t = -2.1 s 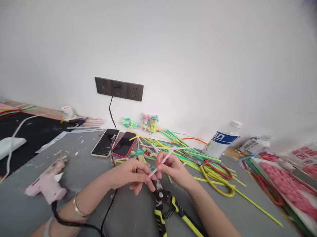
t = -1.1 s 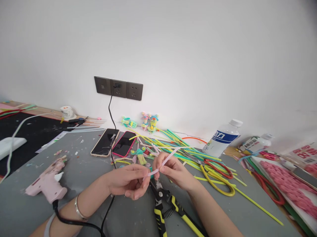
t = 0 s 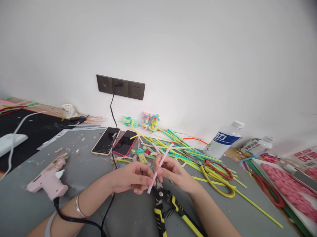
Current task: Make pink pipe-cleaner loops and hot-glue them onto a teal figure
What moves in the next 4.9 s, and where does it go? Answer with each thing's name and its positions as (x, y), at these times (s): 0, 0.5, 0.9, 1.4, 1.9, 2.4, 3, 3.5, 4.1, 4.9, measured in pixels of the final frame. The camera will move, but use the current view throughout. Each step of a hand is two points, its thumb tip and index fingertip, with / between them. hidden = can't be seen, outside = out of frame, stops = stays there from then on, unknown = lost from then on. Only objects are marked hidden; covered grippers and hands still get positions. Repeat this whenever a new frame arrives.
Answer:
pink pipe cleaner: (159, 167) (167, 163) (169, 169) (168, 169) (168, 162) (168, 162) (169, 168) (166, 160) stops
left hand: (155, 183)/(152, 185) (154, 172)/(148, 177) (152, 160)/(147, 167) (151, 157)/(148, 164) (152, 159)/(150, 166) (151, 157)/(149, 162) (151, 159)/(148, 165) (153, 166)/(151, 168) (153, 168)/(148, 176) (153, 169)/(146, 178)
right hand: (157, 170)/(158, 172) (159, 166)/(163, 170) (155, 168)/(163, 174) (154, 165)/(156, 171) (156, 162)/(157, 166) (155, 163)/(157, 169) (153, 167)/(154, 165) (154, 166)/(155, 168) (154, 167)/(157, 170) (154, 167)/(157, 172)

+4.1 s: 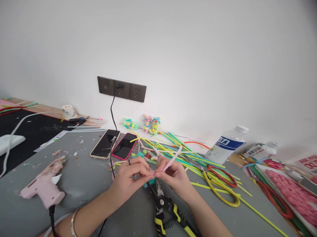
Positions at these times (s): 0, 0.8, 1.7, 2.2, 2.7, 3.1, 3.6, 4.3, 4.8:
pink pipe cleaner: (167, 165) (167, 165) (154, 166) (165, 169) (166, 170) (167, 170) (168, 169) (170, 177) (170, 178)
left hand: (154, 174)/(149, 182) (153, 176)/(147, 185) (160, 184)/(154, 187) (160, 183)/(150, 186) (161, 191)/(154, 190) (160, 185)/(154, 189) (160, 183)/(154, 185) (157, 171)/(150, 174) (156, 177)/(153, 178)
right hand: (155, 173)/(158, 177) (155, 174)/(158, 178) (155, 176)/(156, 180) (154, 175)/(159, 177) (155, 180)/(159, 181) (156, 177)/(160, 179) (157, 175)/(158, 178) (154, 177)/(162, 182) (154, 179)/(158, 185)

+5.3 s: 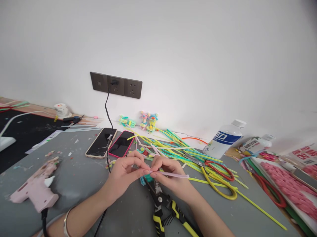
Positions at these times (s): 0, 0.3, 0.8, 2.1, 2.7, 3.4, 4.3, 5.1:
pink pipe cleaner: (165, 174) (162, 163) (160, 168) (160, 169) (163, 172) (160, 179) (159, 164) (157, 170)
left hand: (150, 170)/(150, 172) (151, 167)/(151, 170) (158, 183)/(152, 186) (157, 179)/(149, 186) (152, 166)/(145, 173) (149, 165)/(143, 168) (152, 171)/(145, 175) (156, 185)/(151, 189)
right hand: (151, 174)/(154, 177) (152, 165)/(154, 169) (155, 182)/(154, 182) (152, 173)/(155, 179) (154, 170)/(153, 176) (149, 180)/(150, 180) (152, 166)/(153, 170) (153, 177)/(152, 181)

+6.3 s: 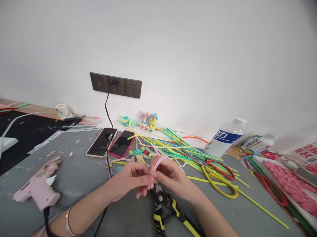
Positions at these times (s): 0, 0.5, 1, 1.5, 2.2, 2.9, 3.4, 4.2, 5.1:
pink pipe cleaner: (155, 169) (158, 172) (156, 171) (155, 172) (155, 176) (153, 177) (152, 170) (149, 171) (150, 173)
left hand: (158, 179)/(152, 185) (154, 170)/(147, 180) (153, 164)/(146, 175) (150, 164)/(143, 169) (157, 180)/(151, 182) (157, 183)/(152, 186) (153, 171)/(149, 175) (152, 168)/(146, 173) (157, 175)/(149, 182)

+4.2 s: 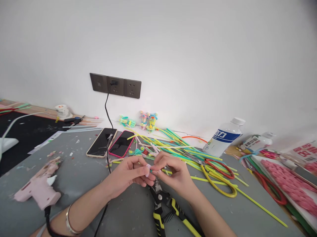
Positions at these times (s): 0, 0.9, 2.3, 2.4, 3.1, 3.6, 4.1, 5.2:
pink pipe cleaner: (149, 170) (150, 173) (150, 169) (151, 168) (151, 169) (152, 179) (151, 184) (151, 175)
left hand: (152, 167)/(146, 173) (157, 175)/(148, 182) (151, 165)/(144, 170) (151, 168)/(144, 171) (153, 169)/(146, 174) (156, 179)/(146, 183) (156, 182)/(147, 188) (156, 174)/(149, 184)
right hand: (152, 171)/(153, 175) (152, 169)/(152, 174) (152, 168)/(148, 171) (152, 168)/(148, 171) (152, 169)/(149, 173) (154, 179)/(153, 181) (150, 188)/(154, 185) (152, 177)/(153, 177)

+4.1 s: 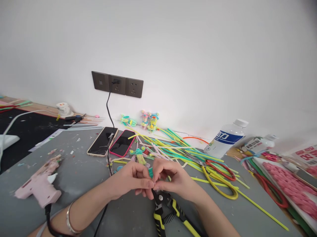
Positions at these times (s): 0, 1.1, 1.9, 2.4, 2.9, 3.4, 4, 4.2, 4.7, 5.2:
pink pipe cleaner: (153, 184) (152, 176) (151, 170) (150, 172) (139, 150) (142, 154) (144, 156) (144, 156) (147, 159) (148, 163)
left hand: (157, 183)/(148, 188) (157, 174)/(150, 184) (151, 171)/(151, 172) (149, 170)/(150, 173) (137, 150)/(137, 152) (141, 154)/(141, 155) (142, 156)/(142, 158) (143, 156)/(143, 159) (145, 159)/(146, 160) (149, 163)/(147, 165)
right hand: (151, 188)/(155, 185) (153, 177)/(154, 178) (152, 169)/(157, 174) (152, 170)/(157, 176) (171, 144)/(170, 149) (160, 156)/(161, 158) (165, 150)/(169, 155) (170, 146)/(166, 149) (165, 152)/(157, 151) (157, 166)/(157, 169)

